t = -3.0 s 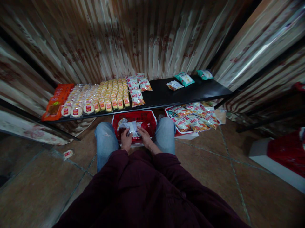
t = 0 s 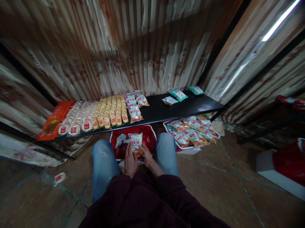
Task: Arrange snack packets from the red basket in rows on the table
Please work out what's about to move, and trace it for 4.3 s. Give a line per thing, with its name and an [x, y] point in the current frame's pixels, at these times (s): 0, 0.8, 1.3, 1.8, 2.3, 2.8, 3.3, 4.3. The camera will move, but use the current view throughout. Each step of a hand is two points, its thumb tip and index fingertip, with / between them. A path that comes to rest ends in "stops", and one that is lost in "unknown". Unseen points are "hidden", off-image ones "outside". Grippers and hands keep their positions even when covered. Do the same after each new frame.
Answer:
pale green snack packet with striped edges: [135, 142] [142, 136] [148, 127] [151, 116] [151, 107] [149, 102] [146, 102] [144, 102]
left hand: [134, 153]/[132, 144] [139, 149]/[141, 139] [144, 139]/[146, 131] [148, 128]/[150, 119] [150, 118]/[150, 110] [151, 113]/[151, 106] stops
right hand: [138, 146]/[138, 144] [147, 138]/[147, 136] [153, 130]/[152, 127] [157, 119]/[155, 117] [155, 109]/[154, 108] [152, 104]/[151, 104] [150, 103]/[148, 103] [148, 103]/[147, 104]

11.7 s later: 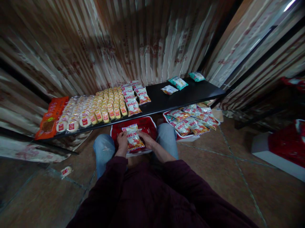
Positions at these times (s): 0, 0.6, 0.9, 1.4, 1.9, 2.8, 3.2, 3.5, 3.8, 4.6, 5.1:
right hand: [137, 131]/[135, 133] [138, 136]/[138, 133] [139, 135]/[140, 133] [140, 134]/[140, 131] [141, 134]/[139, 132] [142, 133]/[140, 132] [141, 134]/[139, 132] [140, 135]/[137, 133] [140, 134]/[137, 133] [139, 137]/[139, 135] [136, 137]/[135, 136]

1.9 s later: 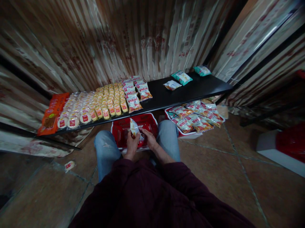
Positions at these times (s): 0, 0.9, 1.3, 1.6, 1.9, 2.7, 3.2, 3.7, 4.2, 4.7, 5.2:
pale green snack packet with striped edges: [134, 129] [133, 132] [133, 132] [133, 131] [133, 133] [135, 132] [136, 129] [138, 129] [137, 131] [140, 128] [145, 123]
left hand: [138, 133]/[133, 130] [133, 137]/[131, 133] [131, 137]/[131, 135] [131, 137]/[134, 136] [131, 138]/[132, 136] [133, 137]/[131, 133] [136, 136]/[135, 131] [134, 134]/[132, 132] [134, 133]/[132, 133] [137, 131]/[135, 130] [142, 125]/[139, 125]
right hand: [142, 131]/[140, 129] [143, 130]/[140, 129] [141, 131]/[139, 129] [140, 132]/[137, 130] [140, 131]/[137, 130] [140, 134]/[139, 132] [136, 134]/[135, 133] [140, 132]/[141, 129] [139, 132]/[138, 131] [145, 128]/[141, 129] [150, 121]/[146, 123]

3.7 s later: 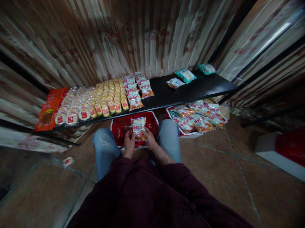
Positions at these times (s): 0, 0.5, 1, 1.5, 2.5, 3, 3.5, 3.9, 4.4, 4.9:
pale green snack packet with striped edges: [139, 128] [137, 129] [141, 127] [146, 122] [154, 100] [154, 94] [152, 92] [150, 92] stops
left hand: [135, 133]/[132, 131] [134, 132]/[132, 131] [138, 129]/[135, 129] [143, 124]/[140, 124] [150, 107]/[147, 103] [152, 106]/[149, 98] [153, 106]/[153, 97] stops
right hand: [141, 131]/[141, 128] [139, 131]/[138, 129] [146, 127]/[142, 128] [152, 120]/[147, 122] [159, 100]/[155, 104] [159, 93]/[155, 97] [156, 91]/[154, 95] [156, 91]/[153, 95] stops

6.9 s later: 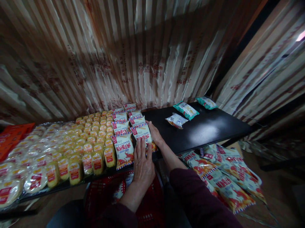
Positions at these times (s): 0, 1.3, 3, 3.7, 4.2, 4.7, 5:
right hand: [150, 122]/[144, 122] [149, 121]/[143, 119] [120, 200]/[118, 198] unknown

